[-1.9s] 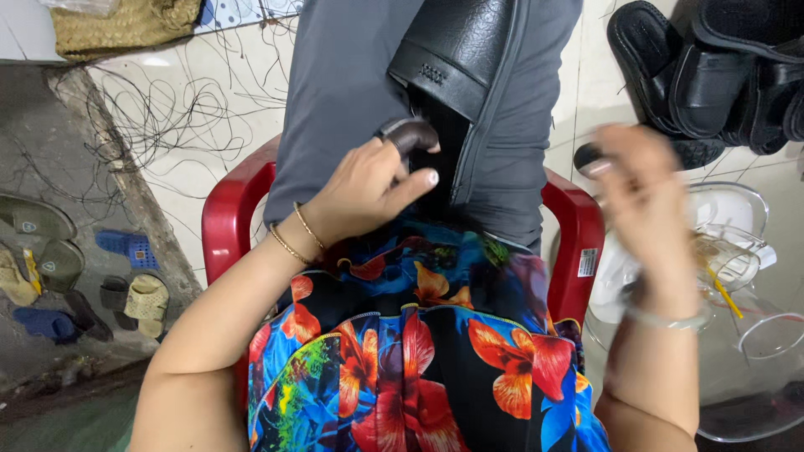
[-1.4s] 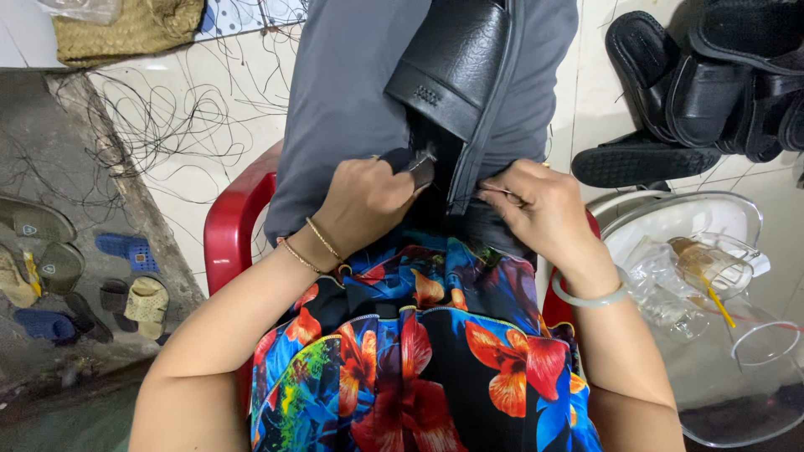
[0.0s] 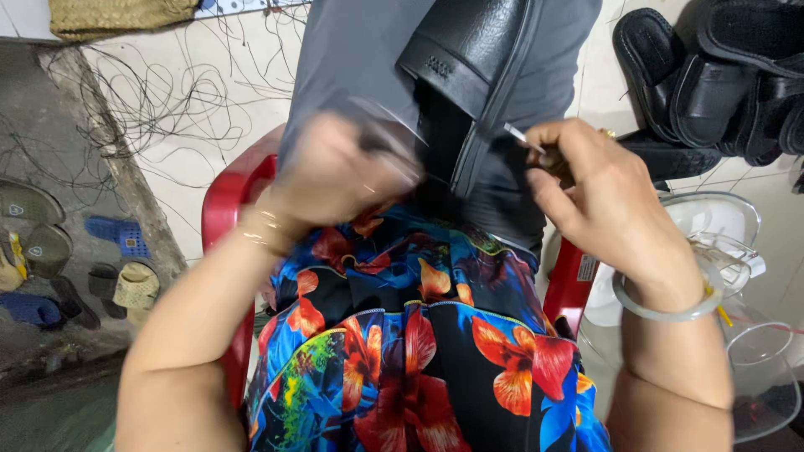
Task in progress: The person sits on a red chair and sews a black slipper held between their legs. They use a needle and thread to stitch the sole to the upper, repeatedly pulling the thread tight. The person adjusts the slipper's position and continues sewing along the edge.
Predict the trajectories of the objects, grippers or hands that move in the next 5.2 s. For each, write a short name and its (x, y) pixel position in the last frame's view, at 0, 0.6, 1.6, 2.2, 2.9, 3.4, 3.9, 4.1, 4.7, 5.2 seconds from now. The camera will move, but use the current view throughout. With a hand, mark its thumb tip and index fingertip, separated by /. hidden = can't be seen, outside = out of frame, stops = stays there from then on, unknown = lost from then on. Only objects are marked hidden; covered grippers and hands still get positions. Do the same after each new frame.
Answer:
wooden-handled sewing awl: (538, 151) (479, 187) (469, 180) (477, 184) (558, 220) (531, 203) (500, 212) (506, 203) (635, 152) (534, 173)
black sewing thread: (408, 132) (320, 107) (320, 107) (434, 168) (497, 204) (440, 176) (436, 158) (439, 155) (450, 165) (416, 146)
left hand: (417, 168)/(407, 176) (458, 217)/(437, 138) (459, 218)/(431, 150) (433, 162)/(438, 161) (453, 187)/(439, 165) (415, 131)/(378, 143) (373, 92)/(325, 125) (427, 186)/(401, 183) (433, 169)/(449, 133) (372, 84)/(321, 104)
right hand: (537, 177)/(532, 145) (500, 213)/(479, 177) (470, 195)/(474, 180) (477, 194)/(472, 154) (579, 250)/(553, 197) (513, 215)/(507, 204) (504, 174)/(501, 184) (515, 168)/(511, 184) (620, 144)/(623, 122) (501, 160)/(507, 170)

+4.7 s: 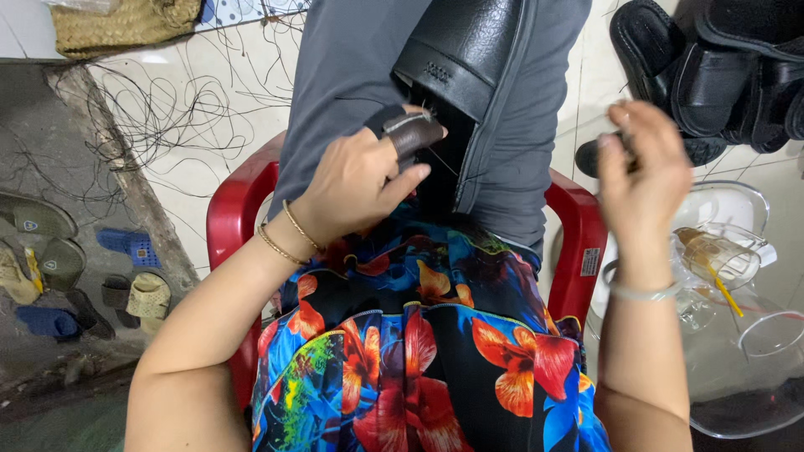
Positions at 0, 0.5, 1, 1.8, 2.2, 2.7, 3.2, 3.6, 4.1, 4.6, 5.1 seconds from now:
wooden-handled sewing awl: (626, 141) (525, 167) (487, 186) (479, 160) (476, 171) (464, 166) (471, 174) (457, 166) (494, 198) (536, 233) (513, 211)
black sewing thread: (442, 163) (408, 146) (439, 100) (344, 147) (304, 139) (304, 139) (427, 161) (441, 166) (484, 189) (481, 205) (437, 153)
left hand: (424, 168)/(438, 132) (360, 88)/(311, 110) (433, 7)/(415, 45) (45, 11)/(21, 13) (453, 215)/(442, 109) (446, 212)/(451, 119) (433, 163)/(419, 157) (442, 186)/(441, 150) (446, 184)/(422, 169) (452, 160)/(411, 170) (423, 126)/(383, 146)
right hand: (609, 134)/(612, 112) (491, 156)/(498, 166) (460, 168)/(471, 188) (504, 188)/(484, 148) (504, 194)/(478, 164) (486, 185)/(466, 159) (471, 188)/(474, 172) (476, 185)/(459, 155) (572, 219)/(515, 177) (539, 238)/(513, 218) (466, 205)/(469, 204)

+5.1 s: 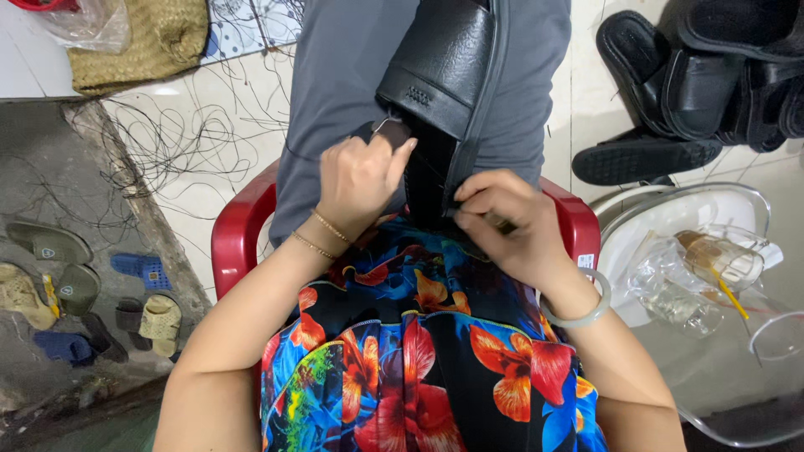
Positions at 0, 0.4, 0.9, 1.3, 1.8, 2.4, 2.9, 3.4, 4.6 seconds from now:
black slipper: (442, 95) (442, 95) (451, 85) (448, 77) (448, 77) (448, 77) (447, 88) (440, 85) (442, 93)
wooden-handled sewing awl: (500, 222) (505, 225) (626, 148) (523, 193) (513, 187) (535, 196) (484, 138) (508, 129) (463, 180)
black sewing thread: (430, 169) (437, 177) (480, 185) (421, 165) (428, 130) hidden hidden (358, 175) (299, 170)
left hand: (414, 145)/(377, 165) (419, 185)/(391, 191) (433, 192)/(434, 157) (364, 121)/(344, 127) (377, 29)/(371, 75) (453, 198)/(463, 147) (374, 166)/(357, 114) (208, 165)/(171, 169) (445, 227)/(438, 146)
right hand: (456, 218)/(458, 216) (495, 190)/(479, 201) (607, 134)/(607, 114) (487, 184)/(489, 188) (462, 185)/(469, 199) (489, 184)/(505, 206) (449, 149)/(495, 28) (514, 158)/(509, 126) (484, 206)/(463, 171)

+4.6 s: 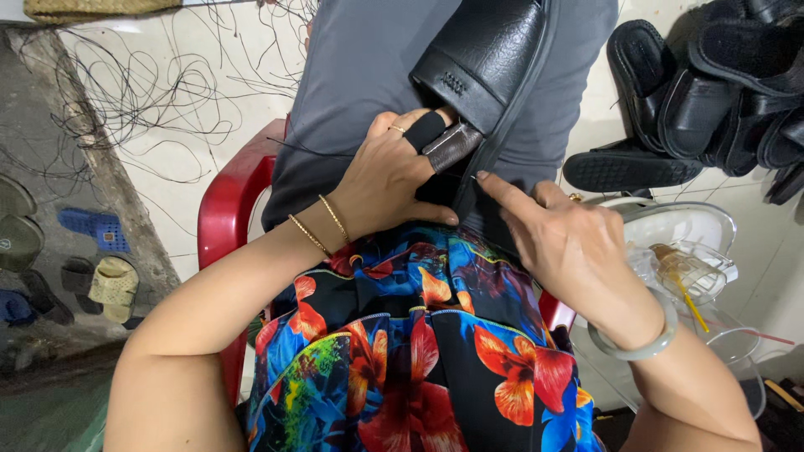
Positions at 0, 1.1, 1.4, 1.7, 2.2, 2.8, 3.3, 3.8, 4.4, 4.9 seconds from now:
wooden-handled sewing awl: (487, 182) (483, 183) (475, 184) (503, 202) (554, 236) (525, 214) (640, 196) (543, 201) (531, 194) (573, 199)
black sewing thread: (308, 148) (458, 183) (456, 187) (463, 187) (507, 209) (458, 149) (468, 168) (432, 165) (466, 148) (508, 202)
left hand: (458, 227)/(463, 141) (450, 229)/(453, 226) (449, 196)/(454, 159) (447, 187)/(455, 164) (465, 182)/(461, 174) (436, 178)/(402, 187) (482, 177)/(447, 159) (379, 106)/(316, 128) (487, 32)/(460, 65) (481, 217)/(506, 167)
right hand: (505, 212)/(488, 173) (497, 208)/(486, 166) (497, 206)/(482, 177) (551, 228)/(508, 181) (585, 270)/(558, 211) (490, 205)/(491, 204) (616, 182)/(624, 153) (512, 190)/(519, 196) (493, 184)/(503, 213) (532, 195)/(539, 205)

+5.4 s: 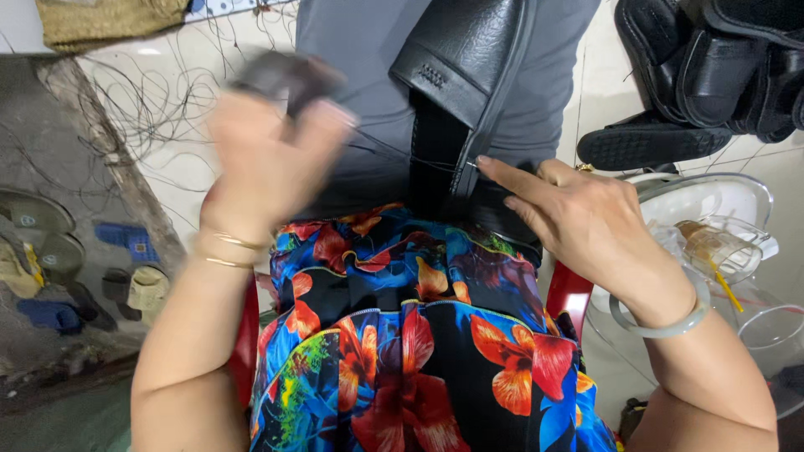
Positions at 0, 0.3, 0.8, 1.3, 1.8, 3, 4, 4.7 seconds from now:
black slipper: (460, 83) (462, 83) (463, 75) (468, 82) (468, 82) (468, 83) (464, 81) (454, 63)
wooden-handled sewing awl: (485, 168) (480, 169) (462, 158) (477, 170) (470, 171) (583, 237) (566, 203) outside
black sewing thread: (402, 153) (309, 122) (309, 122) (310, 120) (451, 175) (508, 186) (501, 188) hidden
left hand: (344, 109)/(339, 88) (463, 212)/(448, 131) (463, 211)/(445, 137) (451, 246)/(455, 237) (440, 187)/(437, 150) (455, 161)/(427, 166) (462, 178)/(448, 157) (463, 199)/(416, 156)
right hand: (514, 196)/(489, 159) (513, 198)/(488, 159) (480, 178)/(475, 162) (491, 186)/(501, 183) (508, 200)/(486, 153) (583, 216)/(559, 205) (540, 186)/(534, 189) outside

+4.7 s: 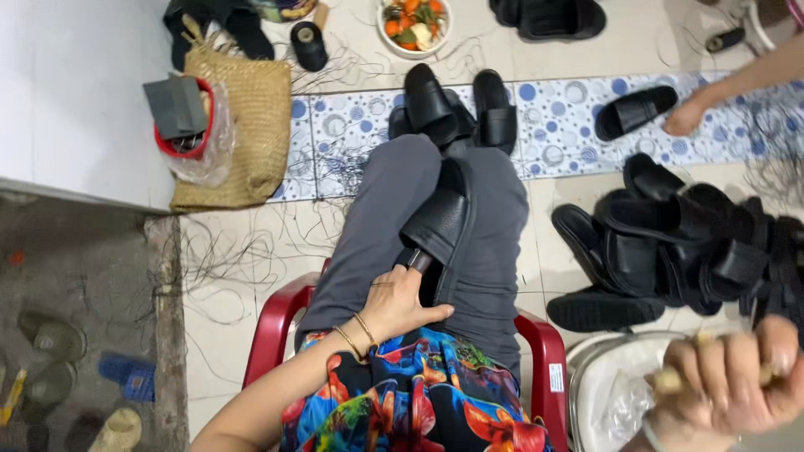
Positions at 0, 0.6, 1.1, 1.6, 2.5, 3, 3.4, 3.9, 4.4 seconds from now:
black slipper: (440, 229) (437, 228) (426, 248) (428, 227) (428, 227) (452, 230) (515, 165) (472, 156) (467, 155)
wooden-handled sewing awl: (685, 370) (493, 321) (471, 298) (499, 262) (473, 291) (494, 278) (524, 231) (500, 221) (522, 205)
black sewing thread: hidden hidden (427, 272) (463, 267) (437, 290) (455, 257) (468, 233) (482, 208) (488, 216)
left hand: (449, 311)/(416, 283) (453, 307)/(418, 297) (417, 300)/(402, 267) (446, 316)/(444, 287) (430, 311)/(416, 309) (464, 328)/(427, 296) (509, 265)/(502, 211) (473, 263)/(468, 200) (470, 261)/(460, 201)
right hand: outside/(781, 370) (475, 283)/(475, 301) (469, 253)/(465, 272) (468, 248)/(465, 260) (446, 292)/(442, 282) (469, 278)/(467, 257) (519, 211)/(507, 220) (481, 219)/(490, 219) (500, 204)/(499, 207)

